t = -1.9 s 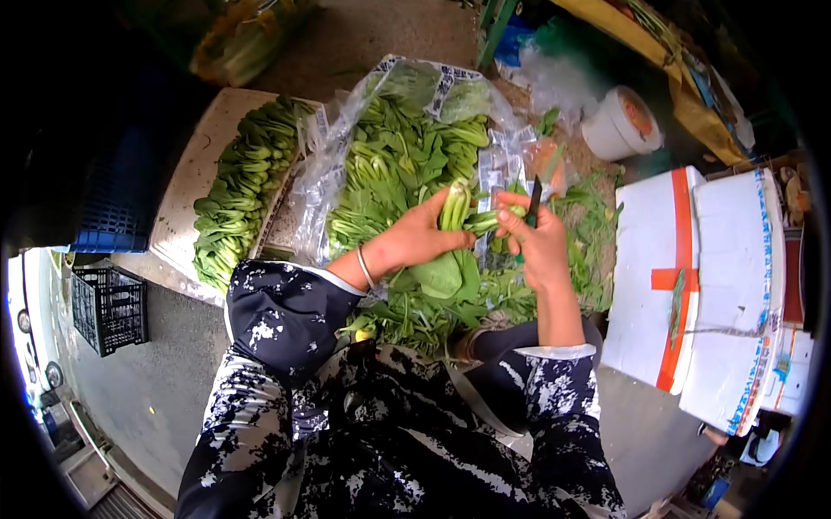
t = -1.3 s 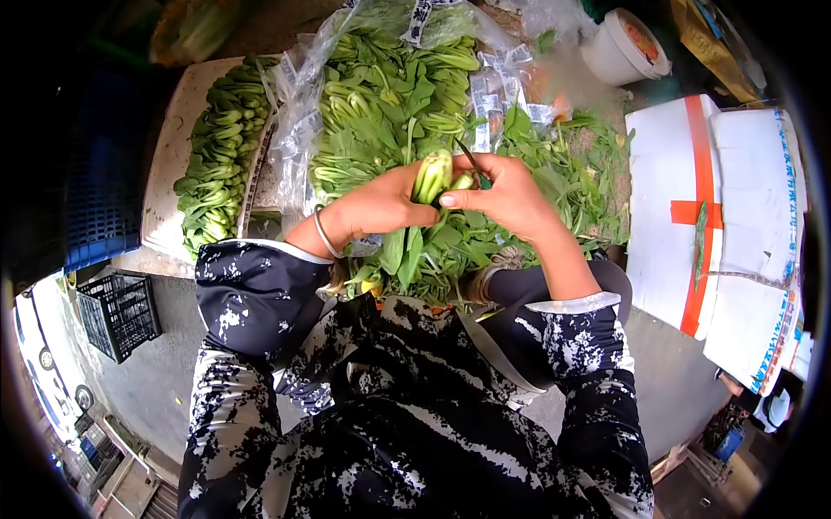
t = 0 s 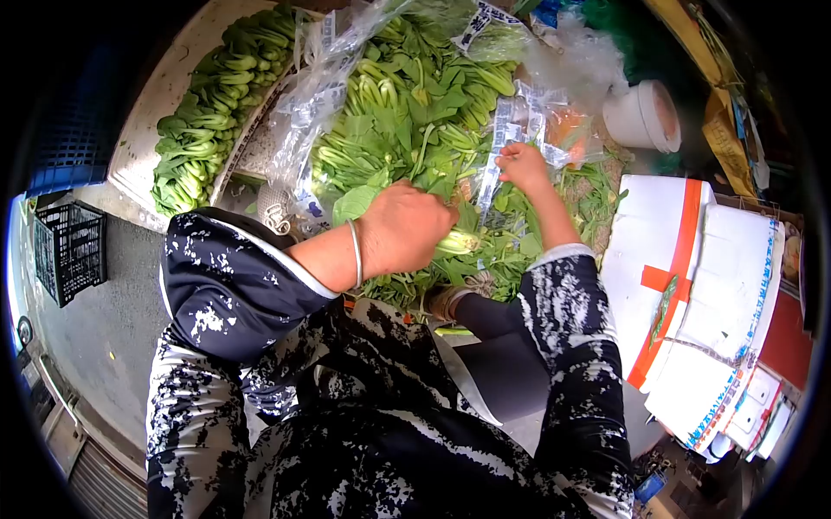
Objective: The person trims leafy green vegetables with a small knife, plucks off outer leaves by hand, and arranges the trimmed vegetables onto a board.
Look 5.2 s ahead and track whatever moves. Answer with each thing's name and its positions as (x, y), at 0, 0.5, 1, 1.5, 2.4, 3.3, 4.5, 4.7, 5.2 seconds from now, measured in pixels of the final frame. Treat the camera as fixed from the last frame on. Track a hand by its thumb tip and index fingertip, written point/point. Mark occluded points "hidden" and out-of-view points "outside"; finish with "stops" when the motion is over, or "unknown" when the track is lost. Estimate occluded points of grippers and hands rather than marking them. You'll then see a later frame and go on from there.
small knife with green handle: hidden hidden hidden (523, 205) (529, 213) hidden (518, 90) (540, 79) (522, 93)
bunch of bok choy: (435, 236) (425, 239) (470, 232) (467, 207) (463, 189) (471, 215) (428, 168) (422, 166) (445, 192)
left hand: (417, 239)/(435, 223) (404, 241)/(418, 230) (474, 246)/(499, 201) (489, 222)/(493, 186) (475, 214)/(476, 178) (483, 220)/(487, 189) (467, 204)/(474, 147) (460, 217)/(473, 145) (458, 231)/(481, 183)
right hand: (494, 160)/(499, 155) (450, 152)/(468, 139) (498, 242)/(515, 224) (530, 220)/(521, 189) (518, 221)/(525, 211) (522, 225)/(530, 217) (497, 76)/(496, 82) (513, 77)/(519, 79) (503, 98)/(508, 95)

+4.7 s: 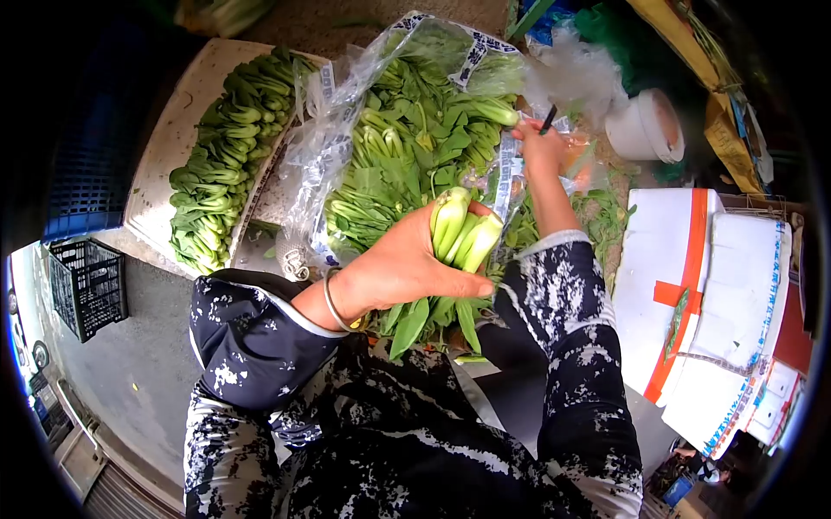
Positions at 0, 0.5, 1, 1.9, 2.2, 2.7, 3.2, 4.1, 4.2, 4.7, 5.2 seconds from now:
small knife with green handle: (547, 122) (529, 134) (556, 119) (544, 276) (547, 287) (558, 272) (567, 259) (592, 243) (591, 241) (534, 260) (549, 249)
bunch of bok choy: (454, 249) (473, 265) (465, 253) (489, 262) (495, 264) (495, 257) (486, 255) (493, 272) (491, 269) (486, 264) (482, 267)
left hand: (490, 297)/(497, 223) (486, 299)/(504, 255) (487, 288)/(487, 239) (513, 288)/(514, 239) (511, 292)/(517, 240) (516, 282)/(521, 237) (508, 284)/(513, 242) (501, 296)/(510, 257) (496, 292)/(504, 248) (479, 301)/(480, 215) (460, 283)/(483, 206)
right hand: (521, 122)/(526, 123) (512, 141)/(516, 137) (520, 114)/(531, 119) (549, 294)/(539, 249) (548, 301)/(544, 262) (549, 281)/(536, 252) (534, 268)/(540, 251) (568, 237)/(564, 237) (574, 235)/(573, 232) (500, 264)/(509, 237) (517, 246)/(512, 242)

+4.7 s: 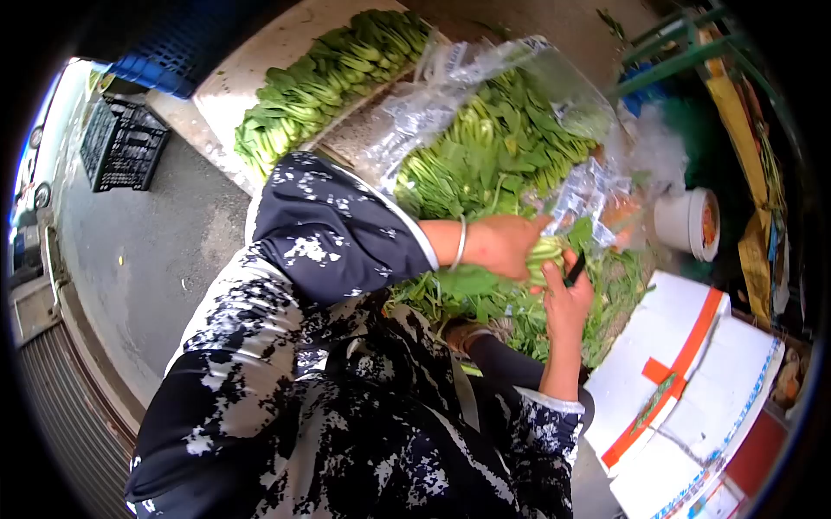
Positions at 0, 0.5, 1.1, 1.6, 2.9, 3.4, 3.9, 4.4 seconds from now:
small knife with green handle: (574, 271) (590, 265) hidden hidden outside (534, 38) (554, 91) hidden
bunch of bok choy: (535, 258) (534, 260) (547, 253) (525, 287) outside (417, 23) (425, 23) (425, 23)
left hand: (522, 283)/(546, 215) (507, 266)/(552, 209) (524, 261)/(556, 210) (511, 303)/(555, 255) (444, 277)/(448, 265) (405, 224)/(415, 214) (432, 238)/(439, 229) (467, 238)/(480, 229)
right hand: (547, 262)/(559, 247) (568, 251)/(563, 249) (549, 267)/(560, 237) (541, 299)/(544, 275) outside (446, 32)/(443, 35) (534, 81)/(519, 67) (585, 154)/(578, 162)

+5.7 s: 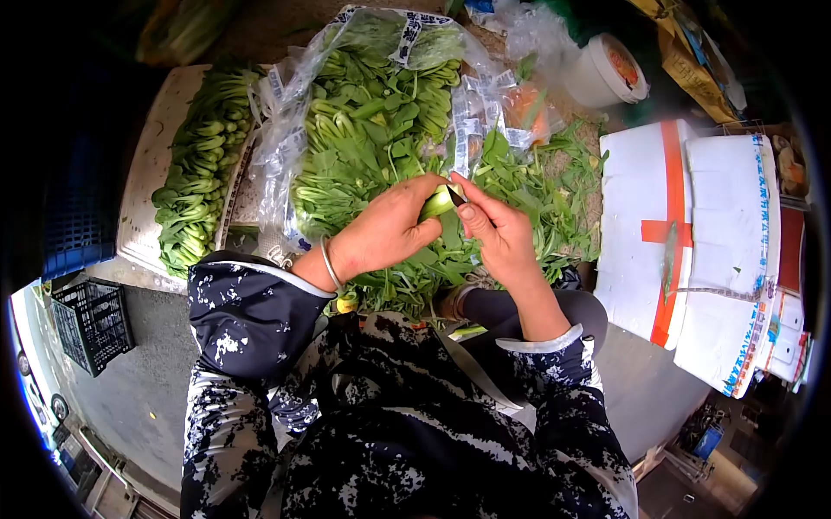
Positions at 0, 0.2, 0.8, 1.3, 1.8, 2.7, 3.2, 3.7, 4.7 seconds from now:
small knife with green handle: (457, 199) (455, 201) (463, 202) (468, 121) hidden hidden hidden hidden (251, 53)
bunch of bok choy: (435, 205) (436, 207) (436, 216) (448, 205) (449, 206) (420, 193) (420, 191) (442, 195) (270, 62)
left hand: (432, 217)/(444, 188) (430, 221)/(442, 193) (449, 229)/(445, 208) (416, 215)/(422, 187) (382, 195)/(388, 167) (421, 211)/(409, 201) (437, 196)/(435, 189) (444, 213)/(447, 204) (244, 173)/(208, 137)
right hand: (458, 211)/(456, 177) (457, 211)/(454, 182) (469, 210)/(451, 198) (450, 126)/(450, 127) (400, 104)/(405, 105) (458, 192)/(440, 179) (456, 196)/(446, 162) (502, 192)/(530, 167) (229, 76)/(238, 69)

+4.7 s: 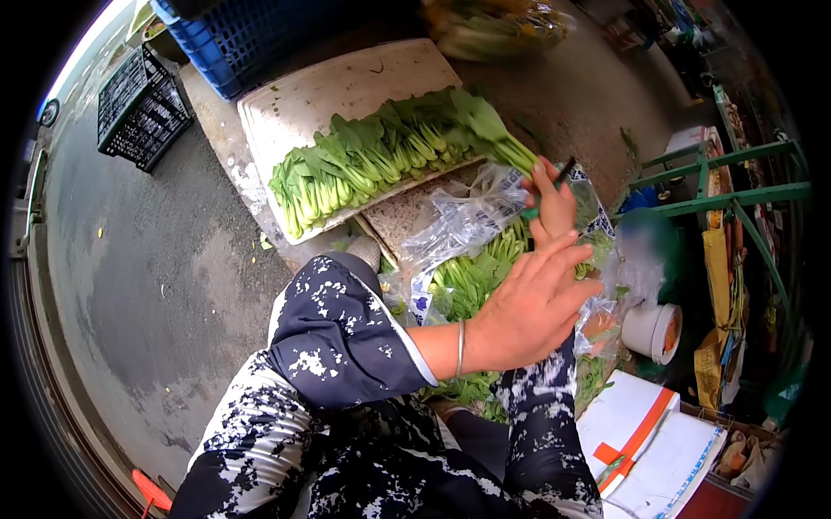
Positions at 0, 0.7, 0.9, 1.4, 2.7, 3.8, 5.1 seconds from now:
small knife with green handle: (561, 175) (568, 287) (571, 288) (581, 290) (585, 399) (559, 344) (577, 352)
bunch of bok choy: hidden (564, 265) (564, 265) (565, 272) (565, 369) (562, 407) (547, 386)
left hand: (571, 318)/(594, 291) (537, 370)/(552, 355) (541, 372)/(556, 357) (546, 378)/(560, 364) (568, 374)/(569, 366) (558, 410)/(559, 405) (542, 407)/(547, 399)
right hand: (536, 167)/(537, 164) (560, 285)/(570, 280) (551, 281)/(570, 275) (563, 278)/(568, 282) (600, 390)/(588, 367) (550, 342)/(553, 340) (560, 354)/(566, 350)

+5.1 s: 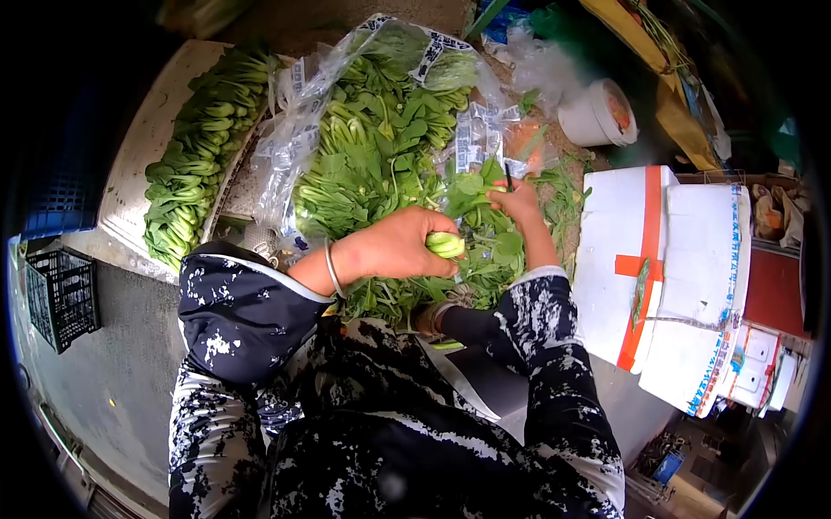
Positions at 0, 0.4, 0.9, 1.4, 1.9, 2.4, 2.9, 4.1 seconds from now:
small knife with green handle: (508, 180) (530, 217) (505, 208) (519, 210) (504, 219) (541, 215) (529, 233) (504, 223)
bunch of bok choy: (443, 244) (464, 222) (460, 197) (463, 204) (460, 218) (465, 218) (460, 230) (444, 241)
left hand: (453, 272)/(457, 258) (463, 248)/(473, 200) (473, 222)/(465, 186) (473, 231)/(473, 198) (464, 245)/(464, 210) (475, 246)/(473, 203) (470, 202)/(468, 201) (473, 251)/(474, 231)
right hand: (488, 194)/(495, 185) (484, 239)/(493, 205) (501, 222)/(504, 187) (523, 221)/(512, 193) (502, 231)/(500, 200) (525, 217)/(525, 189) (497, 247)/(505, 211) (471, 249)/(467, 216)

